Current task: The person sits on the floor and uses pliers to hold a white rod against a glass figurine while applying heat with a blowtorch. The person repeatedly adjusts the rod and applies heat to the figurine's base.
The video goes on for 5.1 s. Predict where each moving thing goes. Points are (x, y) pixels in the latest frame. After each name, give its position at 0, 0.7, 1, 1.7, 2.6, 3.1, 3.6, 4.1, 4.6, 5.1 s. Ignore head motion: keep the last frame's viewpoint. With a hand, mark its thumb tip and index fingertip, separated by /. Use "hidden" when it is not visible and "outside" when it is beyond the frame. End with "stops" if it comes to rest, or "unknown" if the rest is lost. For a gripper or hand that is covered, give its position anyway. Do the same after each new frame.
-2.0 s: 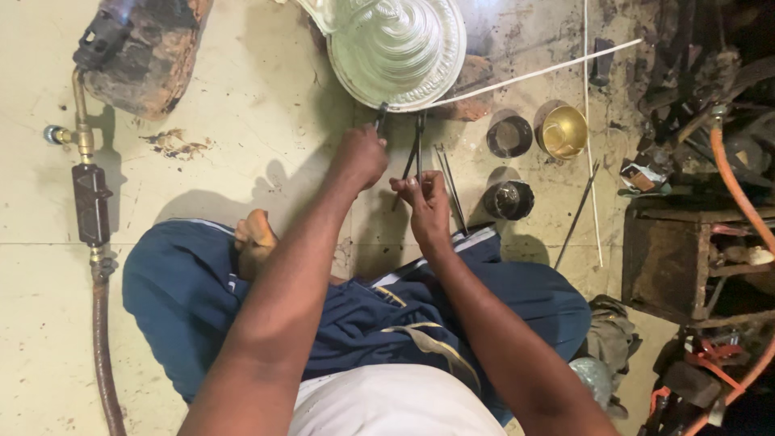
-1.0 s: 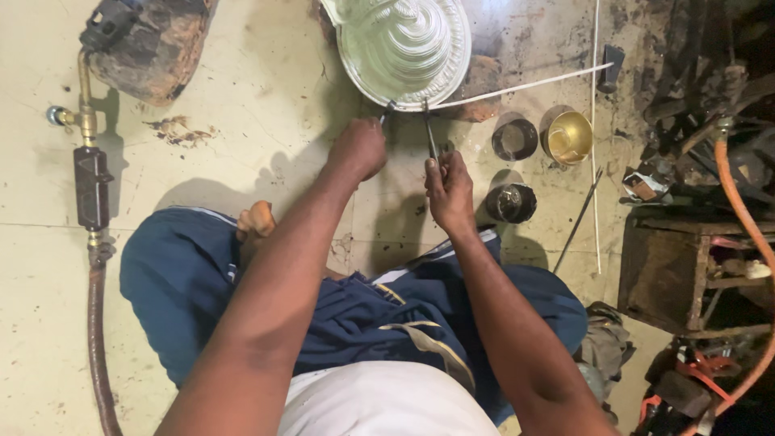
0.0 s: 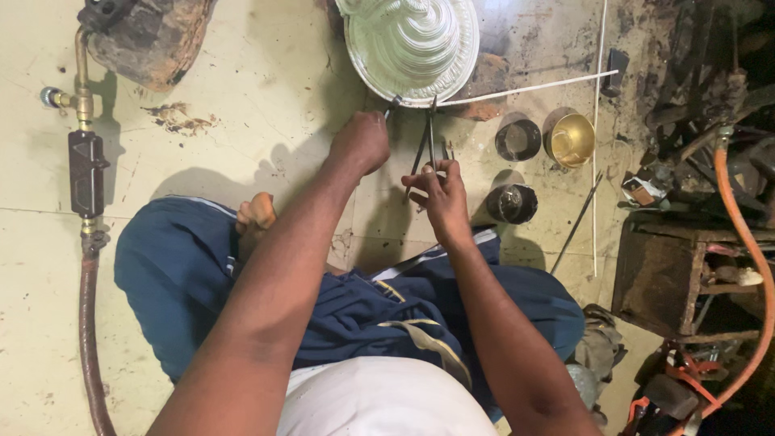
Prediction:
gas blowtorch with brown handle: (86, 172) (86, 172) (86, 172) (86, 172) (86, 172) (86, 172) (86, 172) (86, 172) (61, 150) (16, 282)
black pincer pliers: (377, 131) (372, 126) (369, 126) (366, 125) (366, 121) (367, 121) (345, 145) (336, 165) stops
long-nose metal pliers: (430, 145) (422, 142) (419, 141) (415, 141) stops
thin white rod: (516, 90) (531, 81) (514, 93) (508, 93) (507, 91) (508, 91) (514, 86) stops
left hand: (375, 136)/(377, 134) (384, 134)/(371, 133) (370, 148)/(363, 142) (372, 131)/(365, 122) (370, 130)/(363, 120) (373, 127)/(362, 121) (346, 150)/(338, 152) (340, 159)/(327, 145) (108, 149)/(41, 122) (11, 176)/outside
right hand: (430, 167)/(428, 170) (418, 164)/(430, 161) (418, 161)/(425, 165) (406, 157)/(406, 170) (407, 164)/(402, 169) (408, 166)/(403, 172) (408, 161)/(401, 165) stops

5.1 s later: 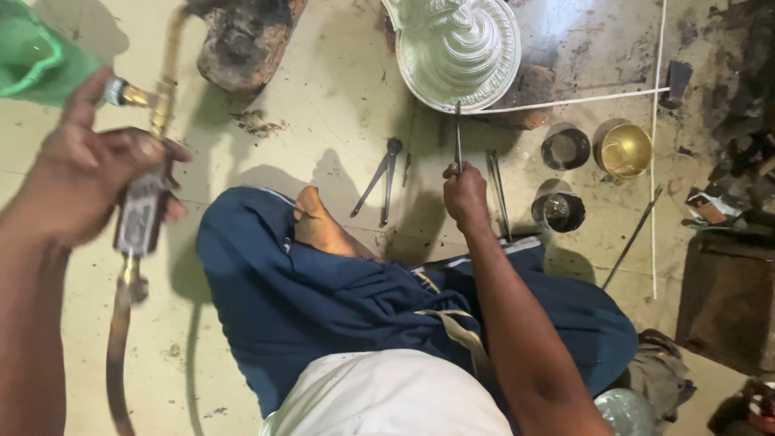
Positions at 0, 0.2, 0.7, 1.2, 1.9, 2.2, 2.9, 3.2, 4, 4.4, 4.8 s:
gas blowtorch with brown handle: (144, 206) (244, 265) (386, 200) (375, 191) (370, 188) (369, 188) (369, 186) (369, 185) (372, 186) (371, 241) (399, 262)
left hand: (152, 146)/(100, 79) (278, 206)/(235, 129) (401, 160)/(364, 118) (388, 127)/(360, 104) (369, 91)/(358, 116) (368, 91)/(358, 117) (366, 92)/(358, 116) (365, 90)/(359, 115) (388, 151)/(368, 129) (387, 211)/(342, 109) (403, 204)/(401, 174)

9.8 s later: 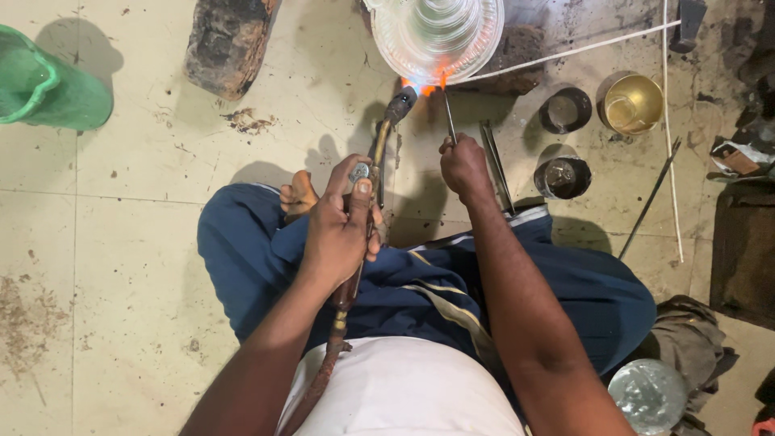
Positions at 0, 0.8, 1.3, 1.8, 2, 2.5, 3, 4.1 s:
left hand: (370, 183)/(372, 161) (376, 187)/(377, 161) (378, 186)/(362, 150) (376, 181)/(370, 162) (379, 185)/(373, 161) (382, 188)/(370, 158) (379, 186)/(375, 160) (381, 187)/(378, 162)

